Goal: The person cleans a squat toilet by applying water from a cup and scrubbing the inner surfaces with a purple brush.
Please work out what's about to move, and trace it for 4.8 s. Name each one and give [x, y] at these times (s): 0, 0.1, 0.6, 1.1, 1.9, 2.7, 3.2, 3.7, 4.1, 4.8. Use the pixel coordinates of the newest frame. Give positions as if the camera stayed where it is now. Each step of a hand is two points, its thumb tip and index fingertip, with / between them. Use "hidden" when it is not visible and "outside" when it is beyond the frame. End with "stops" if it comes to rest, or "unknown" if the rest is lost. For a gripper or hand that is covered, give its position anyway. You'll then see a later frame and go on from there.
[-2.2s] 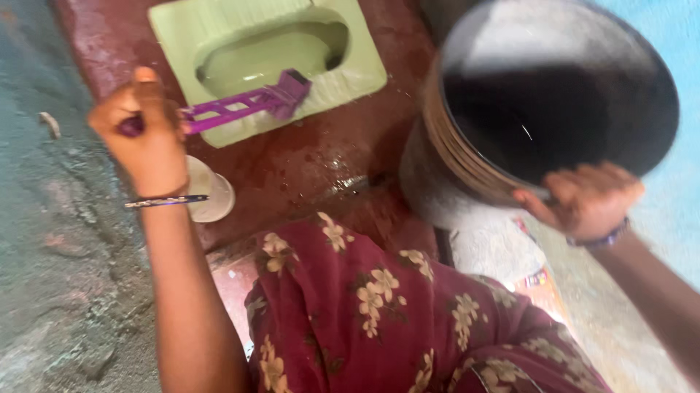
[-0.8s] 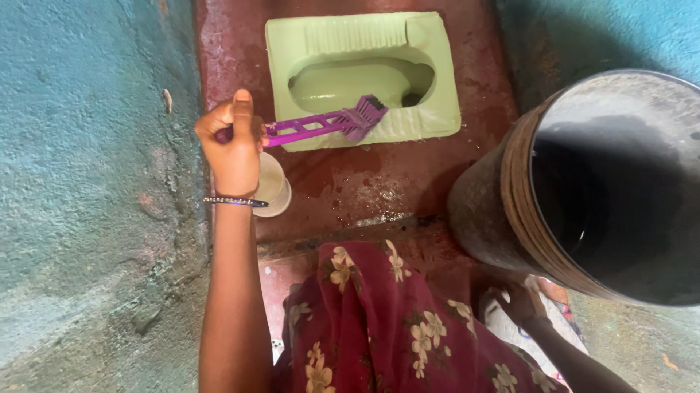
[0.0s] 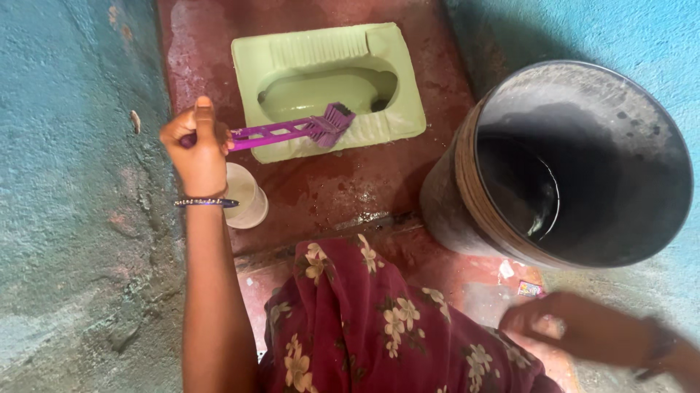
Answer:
purple toilet brush: [276, 132] [277, 129] [283, 132] [287, 139] [276, 149] [258, 137] [271, 144] [267, 142] [259, 139] [255, 142]
large black bucket: [558, 169] [558, 169] [568, 198] [588, 290] [574, 278] stops
white plastic cup: [241, 198] [241, 198] [241, 198] [241, 198] [241, 198] [293, 190] [441, 193] [432, 187] [426, 179] [426, 179]
left hand: [204, 97]/[218, 137] [207, 97]/[221, 135] [204, 103]/[218, 140] [216, 108]/[230, 141] [217, 116]/[231, 149] [213, 99]/[223, 137] [222, 103]/[236, 142] [210, 110]/[229, 144] [199, 108]/[220, 141] [187, 110]/[210, 140]
right hand: [532, 323]/[516, 317] [575, 217]/[548, 190] [586, 100]/[620, 83] [624, 230]/[639, 212] [529, 217]/[516, 192] [302, 205]/[299, 197] [423, 193]/[429, 191] [447, 156]/[446, 161] [445, 142]/[448, 152] [338, 18]/outside

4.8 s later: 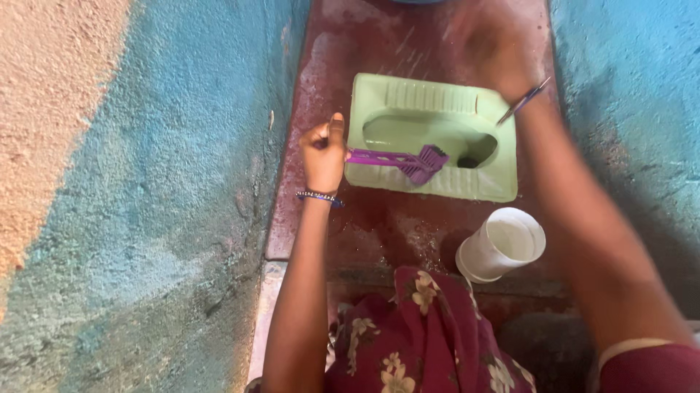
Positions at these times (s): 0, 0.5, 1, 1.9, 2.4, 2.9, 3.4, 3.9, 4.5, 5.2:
purple toilet brush: [383, 158] [368, 152] [335, 164] [350, 153] [402, 135] [394, 147] [413, 158] [377, 126] [430, 150] [405, 137]
left hand: [338, 115]/[344, 145] [328, 107]/[332, 142] [294, 128]/[300, 163] [327, 135]/[329, 160] [402, 128]/[387, 147] [383, 128]/[375, 151] [391, 146]/[386, 162] [373, 128]/[366, 151] [423, 162]/[417, 176] [418, 151]/[414, 161]
right hand: [466, 73]/[467, 45] [374, 158]/[382, 152] [344, 160]/[351, 158] [352, 149]/[361, 140] [380, 154]/[384, 146] [376, 158]/[381, 152] [397, 167]/[401, 162] [357, 146]/[359, 141] [415, 167]/[415, 158] [397, 144]/[400, 133]

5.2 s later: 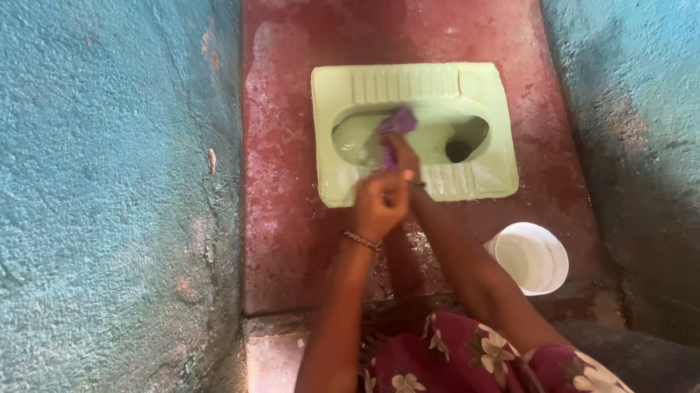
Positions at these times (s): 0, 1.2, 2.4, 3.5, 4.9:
purple toilet brush: [390, 151] [436, 161] [375, 162] [361, 152] [411, 144]
left hand: [410, 179]/[406, 190] [460, 185]/[451, 194] [436, 163]/[427, 182] [403, 156]/[386, 182] [397, 154]/[396, 174]
right hand: [381, 154]/[383, 140] [422, 155]/[422, 152] [374, 163]/[363, 161] [363, 161]/[354, 159] [392, 166]/[396, 155]

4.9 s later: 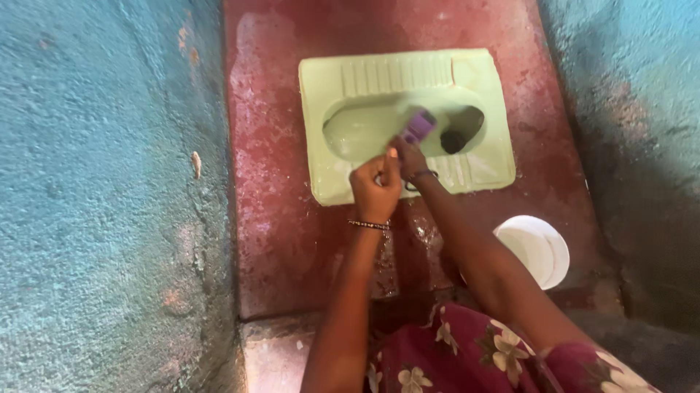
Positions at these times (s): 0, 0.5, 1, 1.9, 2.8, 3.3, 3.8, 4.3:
purple toilet brush: [407, 138] [438, 150] [435, 149] [421, 139] [404, 154] [448, 160] [448, 161] [437, 168]
left hand: [391, 152]/[392, 173] [426, 163]/[418, 183] [424, 161]/[413, 183] [431, 162]/[413, 184] [420, 185]/[410, 206] [462, 177]/[448, 192] [463, 186]/[442, 202] [427, 180]/[413, 206]
right hand: [389, 160]/[392, 148] [415, 165]/[420, 152] [418, 168]/[422, 153] [420, 138]/[415, 132] [406, 147]/[399, 139] [440, 157]/[449, 146] [428, 163]/[448, 147] [444, 154]/[441, 146]

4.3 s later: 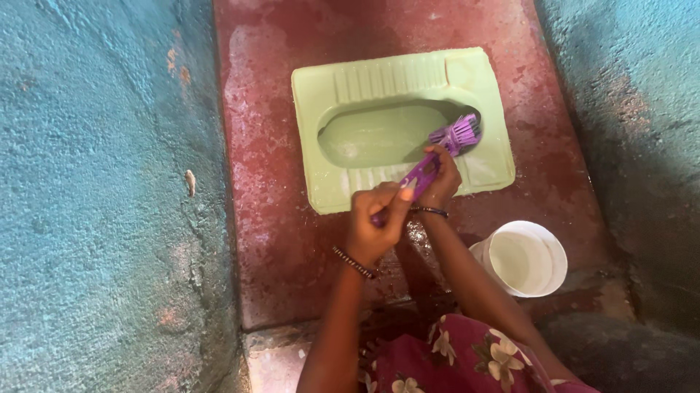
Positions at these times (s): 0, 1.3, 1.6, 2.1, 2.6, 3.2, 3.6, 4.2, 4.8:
purple toilet brush: [424, 172] [426, 200] [421, 205] [439, 199] [436, 201] [453, 199] [458, 199] [524, 228] [505, 232]
white plastic cup: [521, 260] [521, 260] [521, 260] [521, 260] [521, 260] [521, 260] [521, 260] [518, 272] [561, 310]
left hand: [408, 189]/[397, 214] [350, 196]/[361, 228] [365, 200]/[370, 237] [416, 190]/[402, 231] [502, 264]/[462, 280] [465, 220]/[433, 254] [469, 202]/[440, 239] [505, 184]/[467, 221] [490, 182]/[458, 220]
right hand: [434, 156]/[430, 148] [432, 185]/[429, 176] [424, 185]/[424, 179] [436, 179]/[433, 169] [411, 188]/[415, 171] [430, 178]/[430, 171] [450, 175]/[447, 169] [452, 229]/[460, 211] [505, 239]/[512, 226]

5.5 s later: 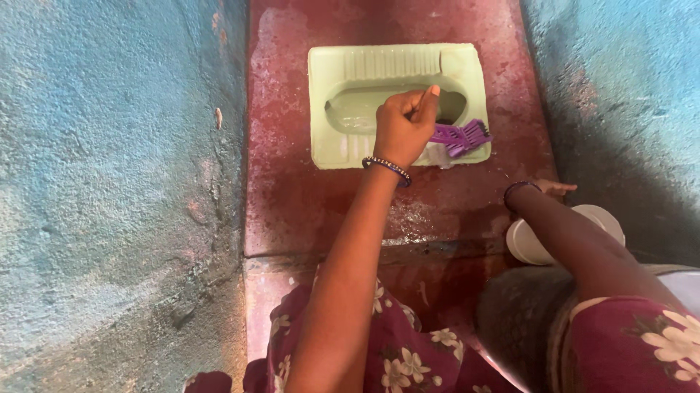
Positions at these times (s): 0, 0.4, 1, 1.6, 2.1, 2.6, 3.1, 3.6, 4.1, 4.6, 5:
purple toilet brush: [443, 134] [447, 135] [463, 149] [448, 150] [442, 144] [442, 146] [425, 145] [406, 141] [430, 141] [417, 143] [412, 146]
left hand: [436, 88]/[415, 123] [431, 88]/[410, 120] [458, 121]/[440, 150] [439, 135]/[432, 161] [427, 103]/[426, 137] [436, 93]/[431, 135] [381, 82]/[388, 125] [343, 80]/[356, 120] [400, 85]/[397, 128] [396, 98]/[389, 135] [387, 90]/[381, 132]
right hand: [499, 197]/[510, 190] [493, 170]/[501, 155] [460, 143]/[461, 138] [442, 146]/[446, 138] [446, 141]/[447, 131] [444, 144]/[449, 136] [434, 145]/[435, 136] [425, 143]/[424, 134] [436, 138]/[437, 130] [422, 138]/[424, 132] [420, 142]/[424, 136]

